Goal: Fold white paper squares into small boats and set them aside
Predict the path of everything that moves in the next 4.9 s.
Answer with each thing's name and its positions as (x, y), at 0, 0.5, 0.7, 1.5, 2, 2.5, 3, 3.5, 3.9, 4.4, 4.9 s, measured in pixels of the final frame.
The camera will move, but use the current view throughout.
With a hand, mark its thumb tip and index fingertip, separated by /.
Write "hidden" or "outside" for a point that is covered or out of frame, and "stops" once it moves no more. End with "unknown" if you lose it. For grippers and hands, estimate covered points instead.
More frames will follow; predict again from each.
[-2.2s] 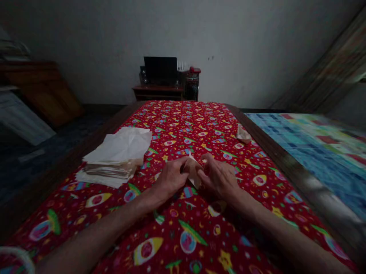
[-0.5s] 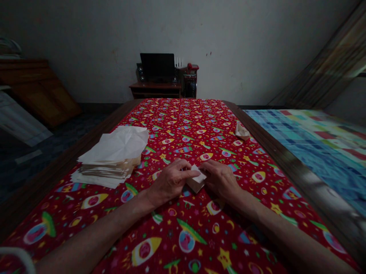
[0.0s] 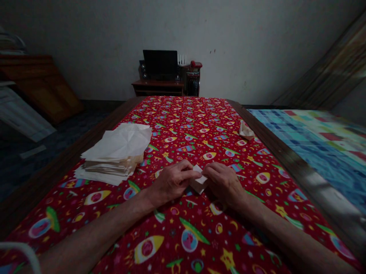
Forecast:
left hand: (191, 177)/(201, 177) (192, 180)/(197, 178) (193, 181)/(198, 180) (194, 181)/(201, 178) (193, 179)/(199, 179) (192, 179)/(199, 177) (193, 182)/(202, 179) (196, 186)/(201, 182) (198, 184)/(196, 186) (197, 190)/(199, 191) (194, 189)/(198, 184)
right hand: (209, 175)/(203, 177) (208, 177)/(203, 177) (208, 178)/(204, 178) (204, 175)/(199, 174) (202, 177)/(201, 178) (203, 177)/(206, 182) (208, 171)/(207, 172) (207, 190)/(204, 185) (208, 186)/(208, 187) (211, 184)/(212, 190) (208, 191)/(202, 186)

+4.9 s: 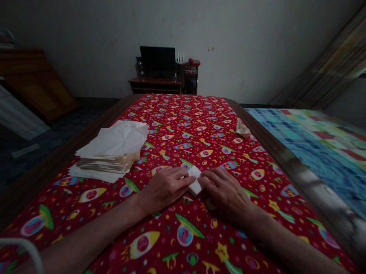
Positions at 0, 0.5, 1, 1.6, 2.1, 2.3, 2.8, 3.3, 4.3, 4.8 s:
left hand: (190, 185)/(195, 181) (185, 180)/(186, 181) (183, 178)/(181, 181) (183, 176)/(180, 179) (188, 186)/(193, 170) (192, 185)/(199, 182) (187, 181)/(184, 182) (184, 179)/(181, 180) stops
right hand: (204, 188)/(198, 182) (205, 184)/(204, 186) (205, 181)/(208, 185) (207, 181)/(209, 186) (209, 185)/(209, 190) (210, 187)/(209, 191) (208, 182)/(209, 188) (206, 181)/(210, 186) (209, 184)/(207, 183) (206, 191)/(191, 179)

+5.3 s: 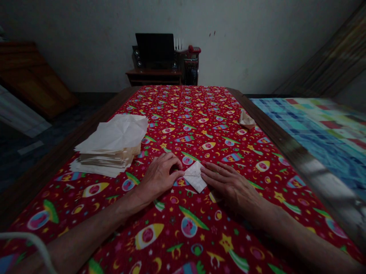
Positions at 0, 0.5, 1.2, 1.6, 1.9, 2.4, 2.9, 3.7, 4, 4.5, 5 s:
folded white paper: (196, 177) (199, 176) (197, 176) (197, 176) (199, 171) (196, 160) (198, 160) (199, 160) (199, 161) (198, 157) (198, 155)
left hand: (183, 171)/(180, 170) (181, 176)/(197, 172) (179, 174)/(189, 173) (190, 169)/(184, 174) (191, 163)/(187, 171) (188, 156)/(197, 151) (188, 168)/(198, 168) (189, 169)/(199, 162) (192, 169)/(198, 162) (191, 163)/(195, 161) (189, 157)/(187, 160)
right hand: (215, 188)/(199, 177) (225, 192)/(206, 177) (214, 186)/(205, 178) (209, 179)/(204, 179) (202, 173)/(201, 169) (203, 158)/(197, 155) (208, 166)/(200, 162) (210, 174)/(202, 169) (209, 172)/(202, 168) (208, 165)/(203, 166) (206, 157)/(209, 163)

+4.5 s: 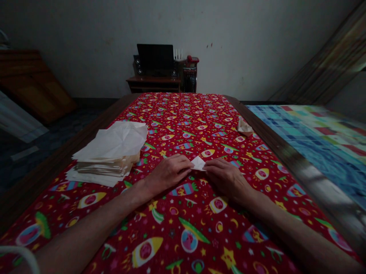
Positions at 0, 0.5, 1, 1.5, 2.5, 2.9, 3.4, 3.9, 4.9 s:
left hand: (191, 171)/(195, 169) (189, 165)/(187, 168) (189, 166)/(186, 170) (190, 167)/(186, 173) (193, 167)/(199, 156) (189, 174)/(205, 168) (183, 175)/(203, 170) (178, 179)/(199, 173) (198, 185)/(206, 172)
right hand: (207, 173)/(203, 174) (206, 165)/(209, 171) (206, 165)/(211, 171) (206, 166)/(209, 170) (205, 165)/(209, 169) (206, 165)/(209, 170) (207, 170)/(201, 163) (220, 184)/(205, 169) (220, 184)/(206, 170)

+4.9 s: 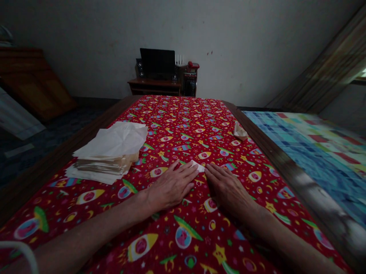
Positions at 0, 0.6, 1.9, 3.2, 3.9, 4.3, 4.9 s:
folded white paper: (198, 167) (192, 167) (199, 164) (193, 172) (189, 170) (194, 169) (191, 172)
left hand: (194, 185)/(203, 173) (183, 178)/(192, 173) (194, 173)/(198, 167) (193, 170)/(195, 162) (189, 172)/(196, 161) (190, 174)/(198, 157) (190, 173)/(194, 154)
right hand: (215, 185)/(202, 171) (199, 170)/(197, 174) (203, 168)/(200, 158) (196, 175)/(187, 172) (196, 174)/(192, 173) (197, 174)/(195, 173) (195, 176)/(198, 175)

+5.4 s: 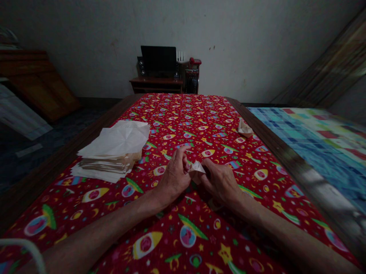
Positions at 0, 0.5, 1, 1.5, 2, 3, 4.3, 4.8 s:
left hand: (189, 168)/(192, 148) (192, 168)/(200, 154) (188, 173)/(196, 167) (189, 183)/(195, 179) (184, 192)/(197, 185) (180, 189)/(194, 182) (189, 174)/(187, 177) (189, 174)/(185, 176)
right hand: (202, 173)/(203, 174) (200, 173)/(200, 175) (202, 172)/(201, 174) (204, 183)/(199, 181) (207, 188)/(198, 185) (205, 184)/(200, 182) (201, 174)/(203, 180) (200, 174)/(203, 177)

